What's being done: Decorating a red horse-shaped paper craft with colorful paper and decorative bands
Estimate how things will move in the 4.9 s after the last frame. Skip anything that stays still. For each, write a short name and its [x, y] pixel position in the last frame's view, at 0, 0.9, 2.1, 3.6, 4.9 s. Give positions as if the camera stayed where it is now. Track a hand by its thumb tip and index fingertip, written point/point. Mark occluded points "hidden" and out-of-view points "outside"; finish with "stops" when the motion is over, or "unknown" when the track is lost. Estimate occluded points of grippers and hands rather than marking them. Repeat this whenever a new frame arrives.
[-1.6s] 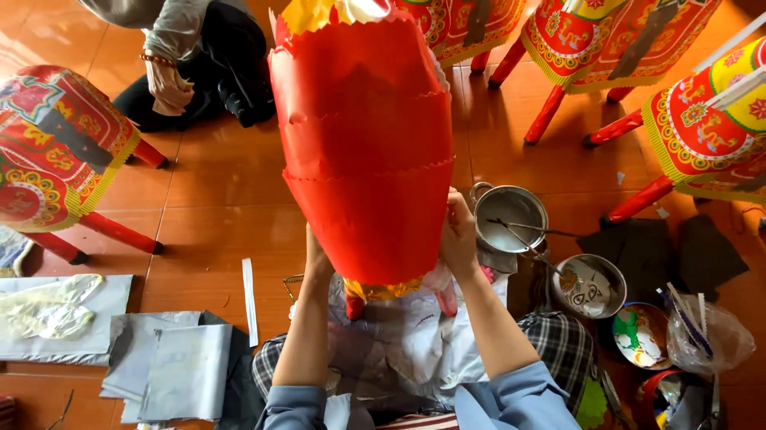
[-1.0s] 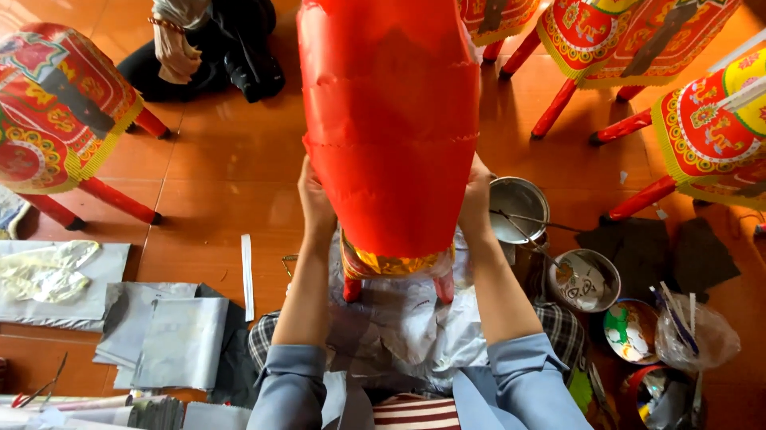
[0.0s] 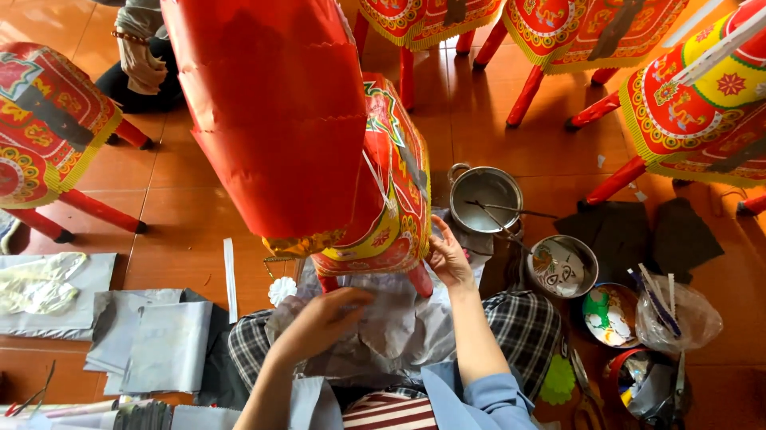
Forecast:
red paper horse with unfinished head: [347, 179] [355, 179] [344, 181] [378, 184] [356, 182]
left hand: [360, 307]/[371, 297] [306, 273]/[313, 267] [298, 267]/[307, 269] [303, 254]/[307, 239] [352, 262]/[293, 225]
right hand: [429, 237]/[431, 217] [431, 230]/[432, 220] [320, 256]/[361, 199] [277, 312]/[265, 285] [338, 288]/[351, 282]

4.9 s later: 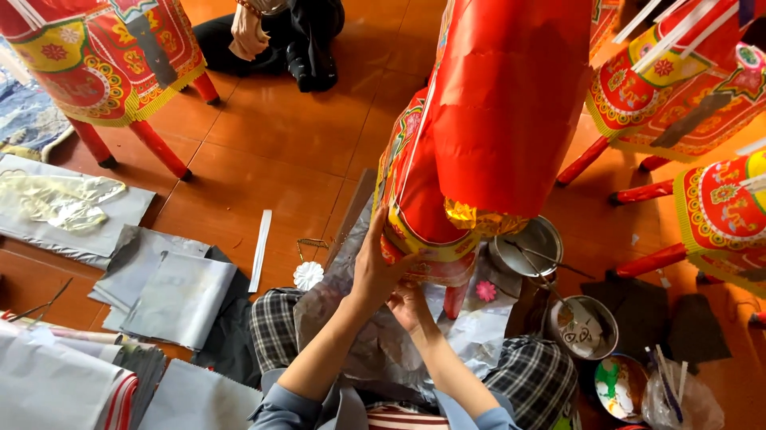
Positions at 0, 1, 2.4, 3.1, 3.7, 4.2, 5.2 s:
dark glue stick brush with white tip: [539, 272] [539, 272] [539, 262] [524, 273] [532, 271] [612, 199] [564, 208]
left hand: [422, 257]/[380, 208] [380, 284]/[363, 244] [344, 287]/[337, 255] [335, 268]/[328, 247] [377, 257]/[367, 203] [468, 196]/[425, 125] [471, 221]/[447, 136]
right hand: [381, 281]/[395, 280] [459, 254]/[487, 222] [519, 270]/[530, 272] [534, 295]/[527, 284] [535, 276]/[525, 271] [619, 232]/[607, 213] [584, 218]/[569, 207]

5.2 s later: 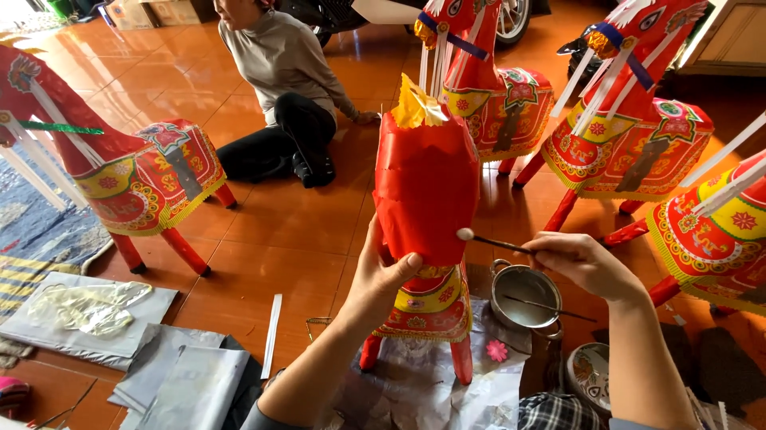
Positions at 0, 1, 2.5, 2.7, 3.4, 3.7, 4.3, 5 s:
dark glue stick brush with white tip: [515, 247] [511, 218] [512, 179] [554, 202] [512, 203] [501, 196] [520, 194] [516, 153]
left hand: [416, 258]/[401, 202] [406, 261]/[400, 205] [399, 261]/[397, 201] [400, 257]/[397, 197] [408, 252]/[391, 190] [401, 255]/[400, 196] stops
right hand: [538, 255]/[524, 248] [529, 211]/[515, 195] [589, 193]/[563, 165] [594, 242]/[579, 221] [534, 223]/[518, 217] [546, 221]/[540, 206] [561, 206]/[560, 199] [554, 192]/[545, 178]

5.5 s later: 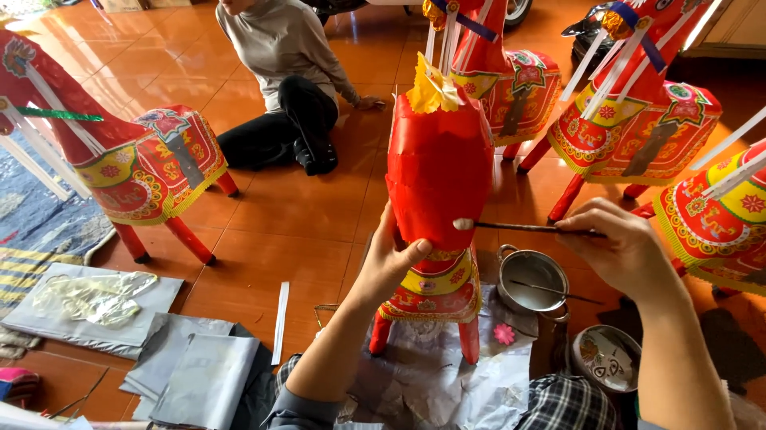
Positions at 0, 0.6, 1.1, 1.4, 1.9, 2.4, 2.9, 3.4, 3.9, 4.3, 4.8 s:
dark glue stick brush with white tip: [539, 228] [531, 200] [545, 291] [539, 291] [515, 311] [554, 251] [552, 244] [595, 229] [509, 255] [481, 263] [479, 271]
left hand: [428, 241]/[421, 188] [428, 240]/[422, 190] [434, 232]/[413, 177] [435, 230]/[401, 173] [436, 250]/[406, 176] [436, 243]/[409, 179] [432, 244]/[437, 211] [437, 243]/[441, 210] [428, 241]/[426, 202] [430, 240]/[427, 202] [432, 241]/[432, 207]
right hand: [559, 235]/[558, 226] [550, 206]/[560, 199] [568, 292]/[566, 294] [542, 313]/[538, 306] [518, 323]/[510, 321] [595, 268]/[591, 252] [484, 246]/[481, 234] [647, 221]/[633, 233] [519, 268]/[512, 258] [491, 279]/[476, 273] [484, 297]/[465, 292]

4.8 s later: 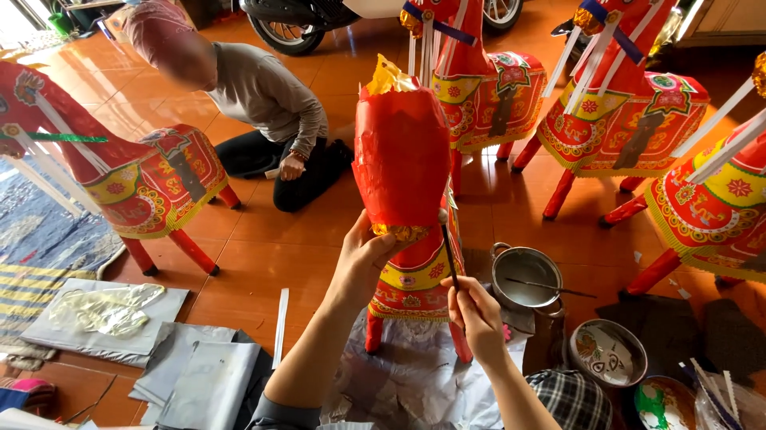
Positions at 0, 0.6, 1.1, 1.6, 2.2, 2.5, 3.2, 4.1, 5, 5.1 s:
red paper horse with unfinished head: [409, 227] [413, 222] [409, 224] [414, 221] [415, 223] [418, 219] [386, 230] [385, 232] [399, 240] [399, 243]
dark glue stick brush with white tip: [452, 265] [435, 316] [445, 289] [500, 234] [501, 243] [535, 287] [513, 287] [471, 208] [525, 254] [534, 289]
left hand: [394, 235]/[397, 205] [410, 233]/[408, 203] [400, 234]/[404, 200] [399, 240]/[405, 204] [395, 239]/[393, 193] [375, 281]/[392, 249] [386, 331]/[368, 314] [382, 328]/[374, 320] [389, 330]/[376, 319] [389, 333]/[375, 321]
right hand: [457, 291]/[440, 286] [457, 330]/[431, 327] [477, 329]/[463, 312] [491, 221]/[480, 219] [517, 269]/[512, 259] [548, 307]/[547, 306] [517, 304]/[510, 298] [484, 239]/[479, 229] [529, 271]/[529, 269] [546, 302]/[543, 300]

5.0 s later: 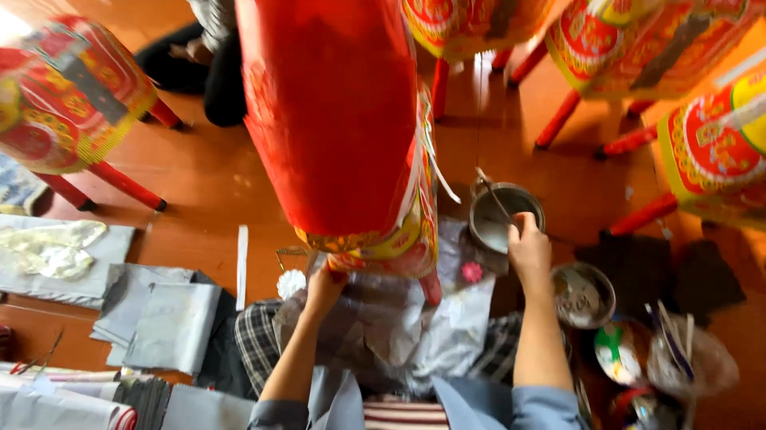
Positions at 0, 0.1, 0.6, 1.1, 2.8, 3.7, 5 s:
red paper horse with unfinished head: [359, 179] [359, 182] [403, 174] [451, 146] [438, 154] [348, 171] [348, 171]
dark glue stick brush with white tip: [500, 205] [505, 239] hidden hidden hidden [515, 261] [515, 261]
left hand: [349, 276]/[335, 263] [350, 278]/[335, 265] [351, 278]/[330, 249] [349, 283]/[346, 263] [346, 286]/[343, 263] [318, 309]/[321, 292] [362, 324]/[369, 304]
right hand: [503, 221]/[503, 217] [517, 249]/[515, 246] [478, 266]/[480, 258] [428, 301]/[425, 291] [446, 340]/[468, 332] [550, 336]/[552, 328] [602, 403]/[606, 398]

